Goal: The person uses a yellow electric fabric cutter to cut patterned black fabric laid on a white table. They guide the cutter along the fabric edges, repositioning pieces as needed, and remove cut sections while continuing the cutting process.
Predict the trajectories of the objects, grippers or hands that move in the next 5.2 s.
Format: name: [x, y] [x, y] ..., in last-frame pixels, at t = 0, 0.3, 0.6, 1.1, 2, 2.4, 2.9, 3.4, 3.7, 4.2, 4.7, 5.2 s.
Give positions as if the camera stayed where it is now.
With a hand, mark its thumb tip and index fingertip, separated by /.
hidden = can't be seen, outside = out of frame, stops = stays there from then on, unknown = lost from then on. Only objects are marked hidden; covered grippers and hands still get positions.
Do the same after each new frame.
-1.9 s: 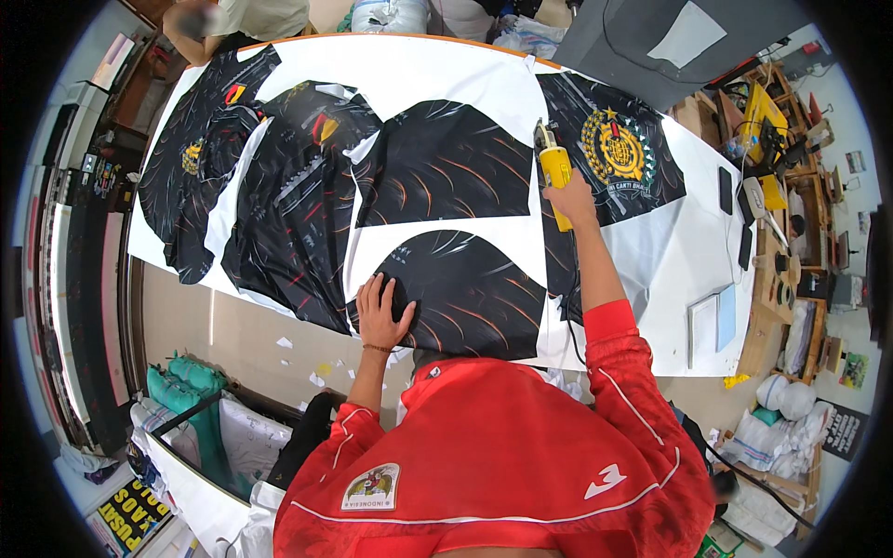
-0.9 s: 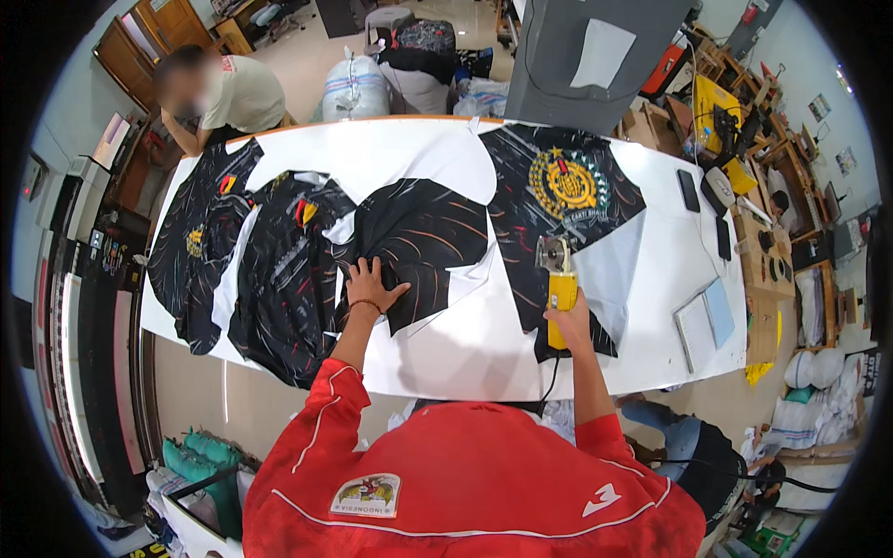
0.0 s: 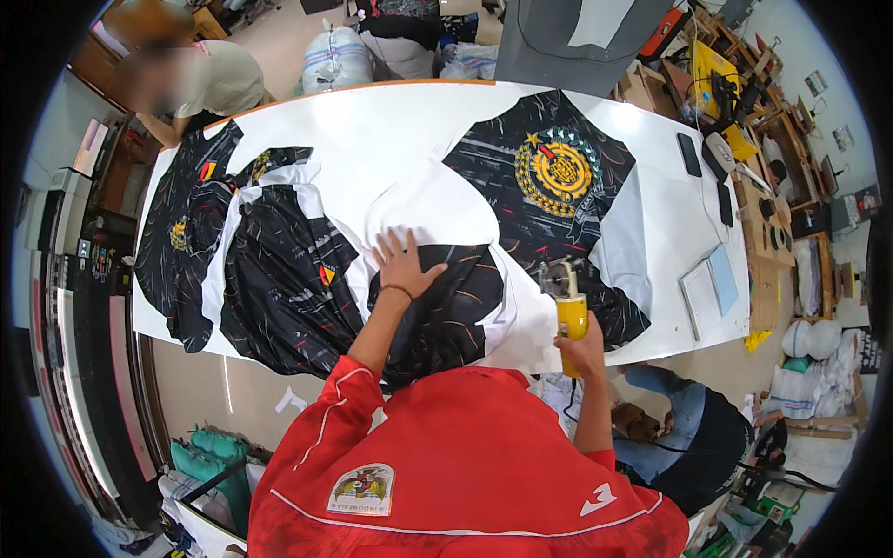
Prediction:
yellow electric fabric cutter: [571, 315] [550, 329] [535, 313] [521, 283] [529, 261] [527, 235] [514, 200] [484, 170] [471, 164] [550, 245] [598, 302] [562, 285]
black fabric panel with round gold emblem: [557, 204] [557, 204] [557, 204] [557, 204] [557, 204] [557, 204] [557, 204] [557, 204] [557, 204] [547, 175] [539, 229] [168, 202]
black sleeve fabric with orange streaks: [440, 293] [434, 298] [422, 298] [422, 294] [421, 291] [419, 290] [420, 290] [417, 289] [417, 289] [413, 283] stops
left hand: [441, 269]/[417, 237] [493, 321]/[482, 309] [450, 302]/[443, 298] [454, 306]/[446, 301] [454, 306]/[447, 301] [452, 307]/[447, 302] [453, 310]/[446, 305] [453, 313]/[446, 307] [453, 314]/[445, 308] [513, 252]/[504, 219] [515, 213]/[520, 206] [140, 129]/[146, 118]
right hand: [557, 340]/[573, 319] [542, 356]/[562, 337] [524, 333]/[551, 319] [514, 300]/[538, 290] [524, 281]/[547, 265] [529, 258]/[546, 236] [523, 224]/[531, 193] [496, 193]/[502, 164] [482, 188]/[492, 166] [545, 269]/[548, 253] [598, 317]/[598, 300] [563, 295]/[562, 288]

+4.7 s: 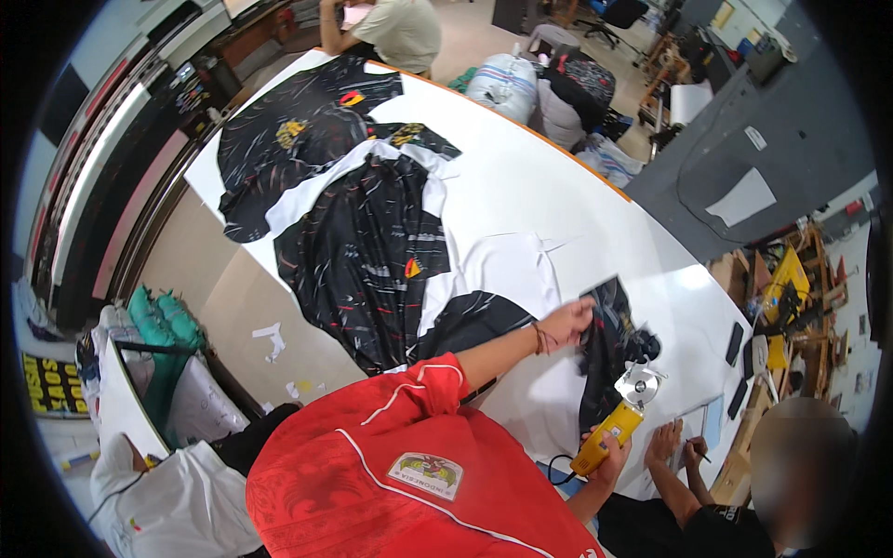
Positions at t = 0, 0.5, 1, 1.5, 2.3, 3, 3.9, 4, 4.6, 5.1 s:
yellow electric fabric cutter: [618, 423] [595, 394] [603, 377] [635, 349] hidden hidden [627, 383] [627, 383] [627, 383] [638, 349]
black fabric panel with round gold emblem: [608, 342] [397, 121] [390, 164] stops
black fabric panel with red and yellow shield: [363, 254] [363, 254] [363, 254] [357, 262] [494, 271] [526, 195] [463, 226] [457, 232] [460, 234] [446, 234]
black sleeve fabric with orange streaks: [477, 315] [477, 315] [477, 315] [472, 335] [644, 348] [674, 283] [642, 297] [642, 299] [640, 297] [659, 311]
left hand: [595, 317]/[600, 313] [345, 18]/[359, 13] [418, 180]/[406, 173] [453, 389]/[450, 372] [438, 218]/[443, 196] [368, 10]/[382, 12] [286, 250]/[304, 219] [291, 261]/[300, 240] [368, 280]/[357, 264] [369, 295]/[355, 270]
right hand: [608, 434]/[612, 420] [587, 402]/[588, 395] [597, 379]/[592, 382] [628, 355]/[640, 361] [734, 389]/[734, 373] [786, 283]/[778, 264] [661, 376]/[668, 351] [652, 371]/[665, 347] [639, 349]/[642, 354] [620, 348]/[629, 356]

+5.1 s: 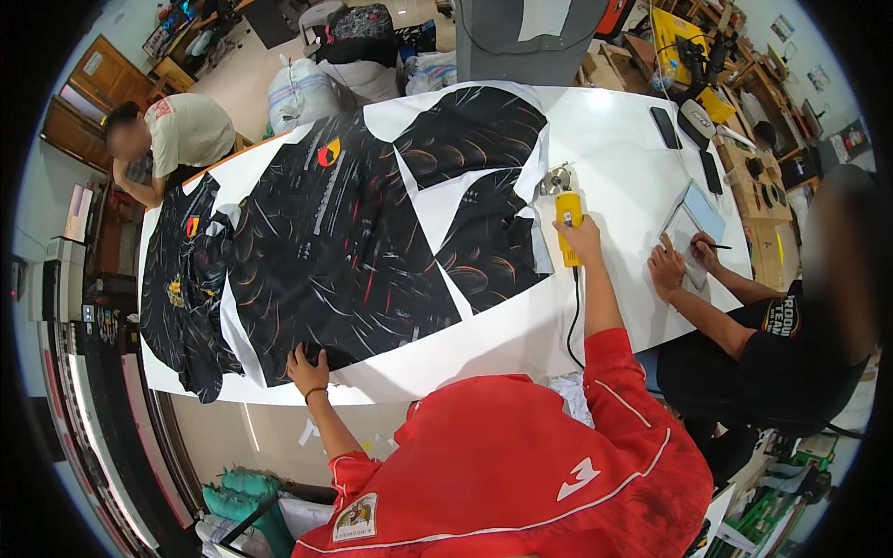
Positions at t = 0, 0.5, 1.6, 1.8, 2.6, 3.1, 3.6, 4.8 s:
yellow electric fabric cutter: [568, 212] [542, 231] [581, 264] [602, 274] [570, 365] [551, 387] [550, 381] [514, 314]
black fabric panel with red and yellow shield: [339, 254] [337, 256] [352, 259] [367, 275] [376, 279] stops
left hand: [323, 352]/[299, 343] [322, 352]/[298, 348] [357, 366]/[312, 357] [385, 389]/[353, 388] [417, 337]/[398, 316] [439, 336]/[407, 308] stops
right hand: [555, 222]/[572, 220] [534, 245]/[527, 229] [569, 281]/[585, 267] [592, 289]/[606, 274] [561, 383]/[572, 354] [546, 410]/[568, 372] [543, 399]/[565, 363] [518, 335]/[529, 300]

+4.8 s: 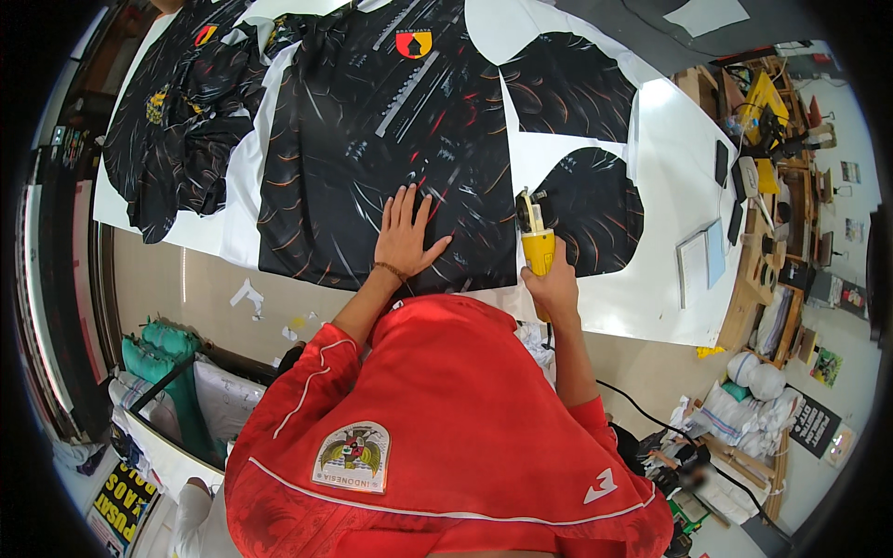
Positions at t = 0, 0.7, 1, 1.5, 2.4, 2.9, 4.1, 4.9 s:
yellow electric fabric cutter: [537, 247] [535, 170] [533, 136] [526, 97] [604, 122] [631, 191] [542, 214] [546, 195]
black fabric panel with red and yellow shield: [391, 151] [391, 151] [391, 151] [391, 151] [378, 143] [373, 144] [379, 158] [382, 164]
right hand: [528, 269]/[551, 240] [525, 191]/[549, 167] [522, 157]/[546, 135] [518, 117]/[540, 98] [597, 138]/[599, 121] [621, 199]/[626, 187] [535, 238]/[554, 211] [542, 218]/[559, 186]

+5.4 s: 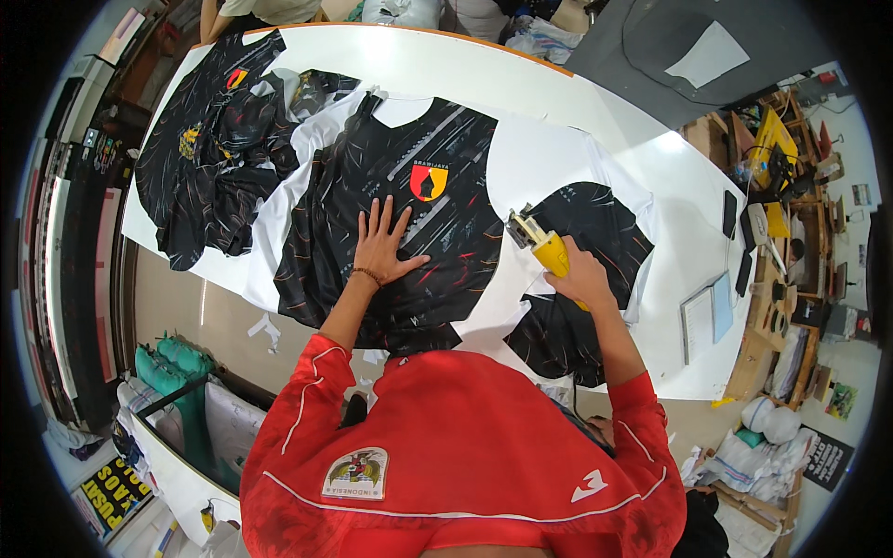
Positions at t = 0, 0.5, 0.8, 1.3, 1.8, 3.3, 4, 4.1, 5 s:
yellow electric fabric cutter: [551, 254] [551, 255] [554, 257] [548, 249] [542, 243] [520, 183] [537, 130] [541, 131] [617, 269]
black sleeve fabric with orange streaks: [589, 265] [589, 265] [589, 265] [589, 265] [589, 265] [589, 265] [589, 265] [589, 265] [569, 272]
right hand: [549, 276]/[564, 244] [549, 278]/[565, 246] [553, 281]/[567, 248] [549, 271]/[560, 240] [541, 266]/[555, 236] [503, 201]/[534, 189] [518, 139]/[541, 141] [523, 137]/[536, 141] [604, 279]/[609, 268]

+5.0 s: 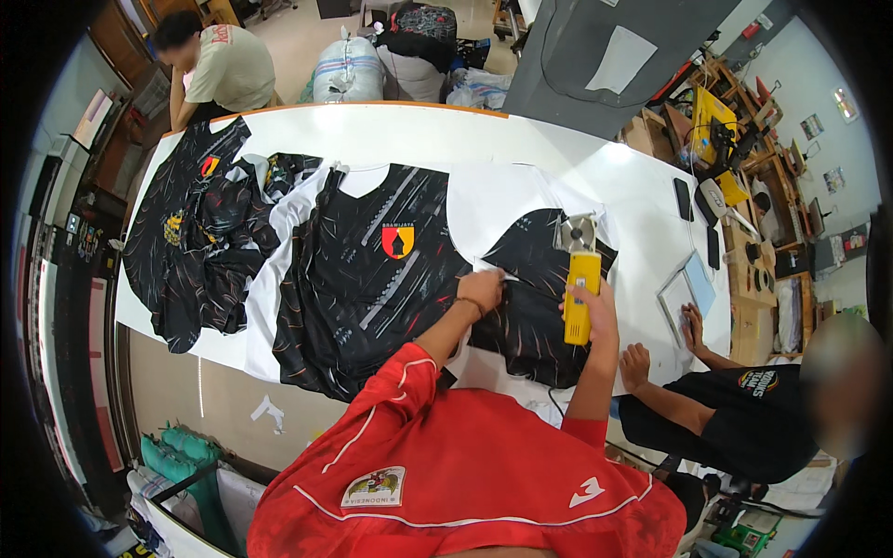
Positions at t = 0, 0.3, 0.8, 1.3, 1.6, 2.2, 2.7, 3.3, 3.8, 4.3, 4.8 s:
yellow electric fabric cutter: [582, 276] [577, 320] [522, 334] [547, 303] [569, 246] [577, 250] stops
black fabric panel with red and yellow shield: [373, 275] [373, 275] [373, 275] [374, 274] [370, 280] [427, 323] [428, 242] [389, 311] [384, 267] [388, 279] [414, 278]
black sleeve fabric with orange streaks: [541, 293] [527, 234] [609, 113] [587, 178] stops
left hand: [503, 288]/[497, 270] [519, 157]/[510, 157] [660, 127]/[650, 101] [464, 300]/[445, 285] [461, 330]/[448, 313] [490, 355]/[474, 324] [256, 177]/[252, 154] [175, 372]/[144, 342] [269, 396]/[264, 369] [330, 291]/[320, 280] [465, 188]/[454, 174]
right hand: [570, 287]/[574, 277] [564, 333]/[566, 318] [514, 349]/[514, 333] [537, 310]/[540, 305] [562, 256]/[580, 254] [498, 287]/[493, 268] [569, 166]/[556, 142] [632, 279]/[638, 263] [522, 322]/[513, 300] [519, 332]/[516, 324] [527, 361]/[524, 352]

